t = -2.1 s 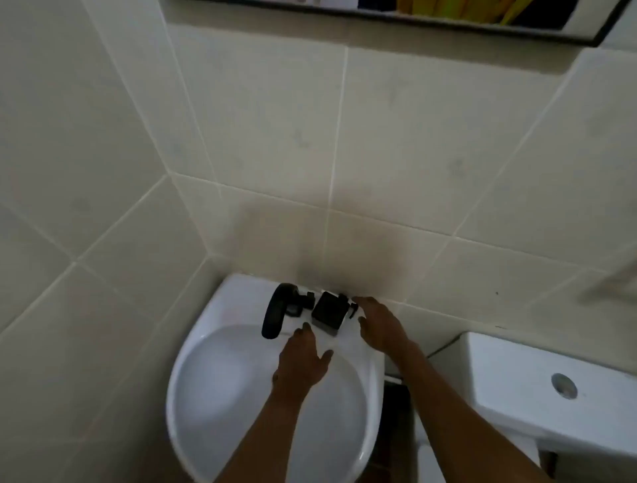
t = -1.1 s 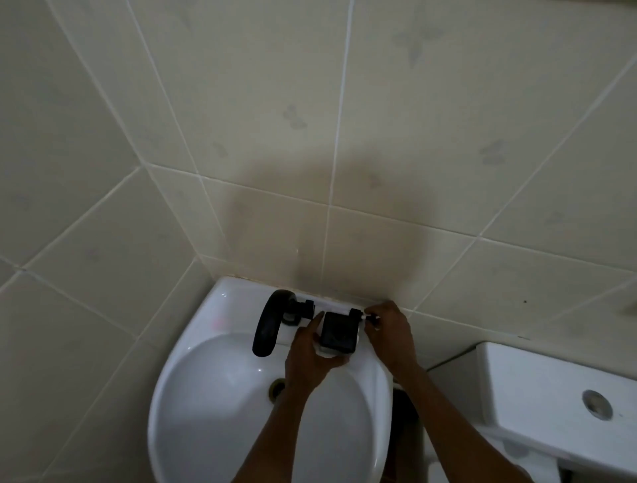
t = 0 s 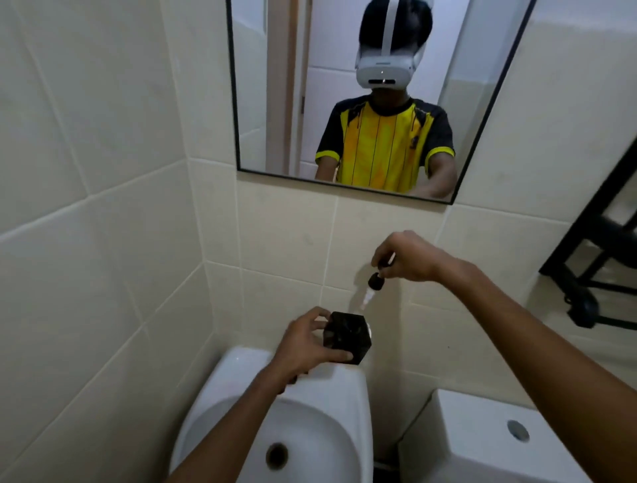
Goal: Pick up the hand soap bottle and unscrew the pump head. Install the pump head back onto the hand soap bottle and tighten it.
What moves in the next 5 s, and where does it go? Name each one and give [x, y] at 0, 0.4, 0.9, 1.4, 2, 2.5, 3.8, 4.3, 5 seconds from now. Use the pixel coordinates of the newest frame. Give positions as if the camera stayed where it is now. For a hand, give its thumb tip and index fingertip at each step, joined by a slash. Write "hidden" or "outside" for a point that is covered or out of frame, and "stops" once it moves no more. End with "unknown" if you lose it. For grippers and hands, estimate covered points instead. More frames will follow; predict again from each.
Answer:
dark square hand soap bottle: [347, 338] [335, 276] [336, 254] [336, 244] [335, 228] [331, 226] [325, 226] [326, 230] [321, 224]
black pump head with white stem: [377, 280] [365, 196] [350, 181] [341, 181] [338, 187] [337, 184] [329, 186] [334, 190] [326, 186]
left hand: [350, 360]/[334, 321] [332, 292]/[322, 260] [332, 270]/[324, 238] [331, 256]/[329, 220] [330, 239]/[329, 206] [327, 238]/[327, 207] [319, 237]/[319, 207] [319, 239]/[321, 207] [315, 232]/[317, 205]
right hand: [381, 272]/[374, 264] [366, 185]/[361, 174] [351, 162]/[344, 154] [340, 164]/[332, 155] [338, 175]/[329, 165] [358, 191]/[342, 174] [356, 198]/[351, 159] [345, 199]/[341, 159] [339, 200]/[338, 160]

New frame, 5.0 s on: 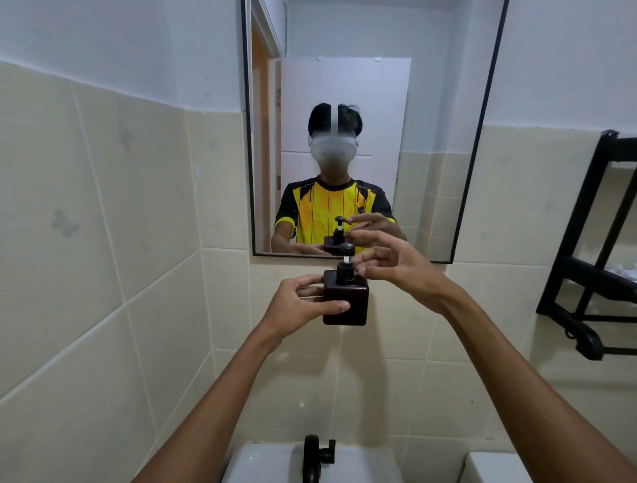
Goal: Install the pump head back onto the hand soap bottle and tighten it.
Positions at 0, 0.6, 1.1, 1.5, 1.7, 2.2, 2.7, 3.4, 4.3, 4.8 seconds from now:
black pump head with white stem: [346, 262] [346, 261] [344, 264] [347, 259] [347, 260] [350, 257] [344, 256] [353, 255] [351, 245] [353, 249]
left hand: [345, 307]/[336, 279] [341, 310]/[336, 280] [340, 313]/[333, 282] [344, 307]/[335, 276] [345, 307]/[336, 276] [346, 304]/[340, 275] [345, 304]/[340, 279] [352, 303]/[344, 273] [331, 274]/[340, 267] [350, 291]/[348, 271]
right hand: [361, 274]/[353, 238] [346, 272]/[337, 243] [343, 274]/[336, 250] [347, 269]/[340, 260] [347, 266]/[338, 260] [349, 264]/[343, 257] [343, 267]/[334, 250] [350, 264]/[347, 246] [375, 277]/[368, 257] [371, 284]/[368, 265]

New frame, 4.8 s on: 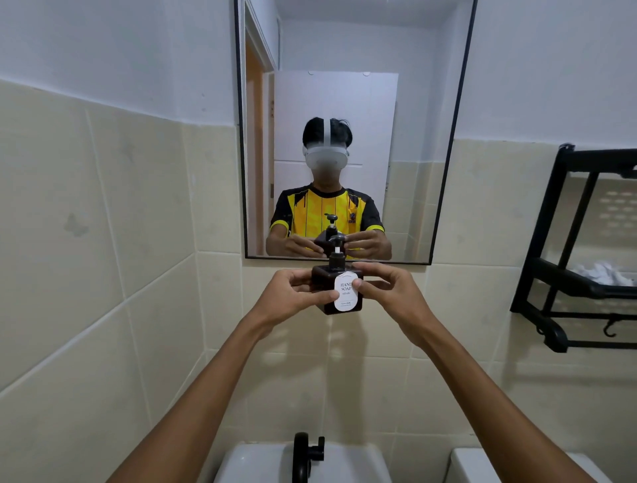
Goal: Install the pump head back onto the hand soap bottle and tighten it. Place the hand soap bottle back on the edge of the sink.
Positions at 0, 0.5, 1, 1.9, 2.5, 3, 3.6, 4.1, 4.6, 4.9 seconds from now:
dark square hand soap bottle: [337, 289] [340, 288] [344, 287] [347, 289] [345, 288] [347, 289] [348, 286] [364, 311] [368, 363] [364, 396]
black pump head with white stem: [337, 251] [336, 247] [343, 246] [349, 246] [347, 245] [349, 247] [346, 245] [365, 277] [366, 334] [362, 369]
left hand: [334, 289]/[333, 271] [329, 293]/[325, 269] [331, 291]/[332, 267] [336, 288]/[339, 266] [334, 286]/[337, 264] [337, 290]/[340, 269] [338, 288]/[338, 266] [355, 321]/[351, 291] [360, 377]/[357, 347] [355, 413]/[351, 384]
right hand: [354, 282]/[351, 265] [359, 281]/[351, 261] [366, 234]/[357, 228] [359, 232]/[345, 230] [357, 231]/[342, 229] [357, 233]/[343, 231] [359, 293]/[352, 267] [374, 323]/[364, 294] [380, 377]/[370, 348] [377, 411]/[368, 382]

